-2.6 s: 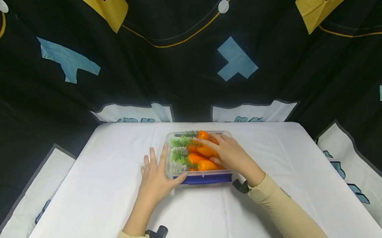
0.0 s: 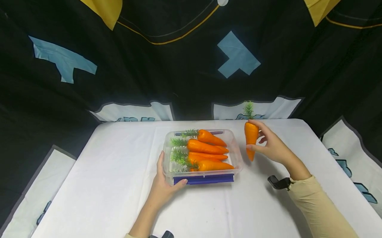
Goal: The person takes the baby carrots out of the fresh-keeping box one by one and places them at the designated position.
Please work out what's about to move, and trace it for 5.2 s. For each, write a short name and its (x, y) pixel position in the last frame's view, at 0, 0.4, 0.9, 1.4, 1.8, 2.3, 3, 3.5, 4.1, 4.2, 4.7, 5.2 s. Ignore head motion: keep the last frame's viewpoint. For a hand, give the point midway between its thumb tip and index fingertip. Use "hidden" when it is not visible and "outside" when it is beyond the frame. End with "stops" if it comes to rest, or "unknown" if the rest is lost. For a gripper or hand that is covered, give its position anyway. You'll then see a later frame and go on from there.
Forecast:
toy carrot with green top: (251, 137) (249, 141) (247, 141) (244, 142) (244, 143) (243, 143) (253, 140) stops
right hand: (242, 133) (241, 138) (237, 137) (235, 137) (235, 138) (234, 136) (216, 143) (204, 160) (200, 162) (200, 162) (200, 163) (199, 165)

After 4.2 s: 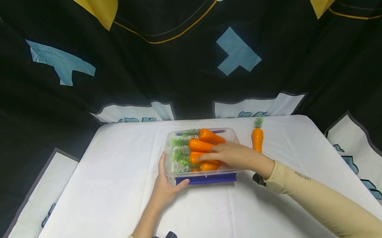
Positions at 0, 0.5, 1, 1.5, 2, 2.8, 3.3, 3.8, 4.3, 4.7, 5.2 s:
toy carrot with green top: (210, 166) (210, 166) (210, 166) (210, 165) (211, 163) (210, 157) (210, 156) (212, 151) (216, 138) (237, 130) (271, 136)
right hand: (202, 162) (202, 163) (201, 165) (201, 166) (201, 164) (200, 159) (202, 158) (202, 153) (206, 139) (228, 127) (260, 132)

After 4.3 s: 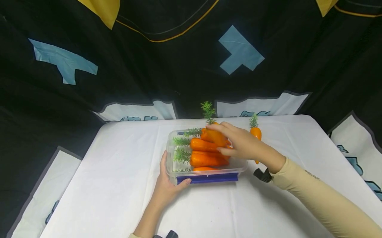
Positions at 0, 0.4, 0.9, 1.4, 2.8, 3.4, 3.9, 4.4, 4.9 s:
toy carrot with green top: (218, 138) (237, 131) (273, 137) (275, 146) (270, 145) (270, 145) (273, 144) stops
right hand: (208, 138) (230, 127) (263, 132) (265, 139) (259, 138) (259, 137) (231, 129) (208, 139) (205, 140)

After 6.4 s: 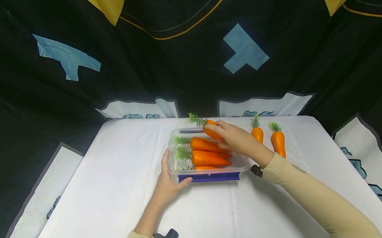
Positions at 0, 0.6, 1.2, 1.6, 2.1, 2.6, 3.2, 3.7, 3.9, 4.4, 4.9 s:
toy carrot with green top: (214, 131) (227, 126) (264, 129) (278, 138) (274, 144) (272, 143) (269, 144) stops
right hand: (206, 136) (219, 124) (254, 124) (267, 133) (264, 139) (262, 136) (258, 136) (257, 136) (255, 136) (247, 127) (206, 137)

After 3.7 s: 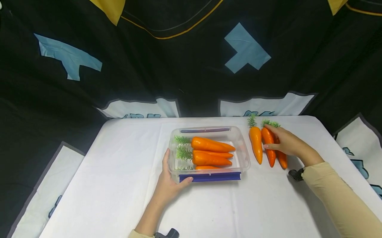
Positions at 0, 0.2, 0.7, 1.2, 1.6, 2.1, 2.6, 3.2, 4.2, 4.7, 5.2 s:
toy carrot with green top: (209, 145) (209, 145) (209, 145) (209, 145) (206, 144) (205, 143) (206, 144) (208, 143) (222, 130) (256, 123) (302, 137)
right hand: (258, 135) (256, 136) (248, 127) (207, 137) (195, 146) (197, 150) (198, 150) (200, 147) (211, 132) (244, 125) (288, 135)

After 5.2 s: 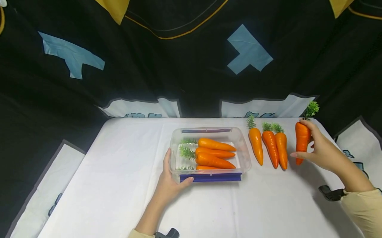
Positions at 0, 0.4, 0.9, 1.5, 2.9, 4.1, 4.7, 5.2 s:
toy carrot with green top: (303, 139) (303, 147) (302, 146) (299, 147) (295, 149) stops
right hand: (289, 136) (290, 143) (289, 141) (285, 140) (245, 132) (200, 162) (201, 164) (202, 161)

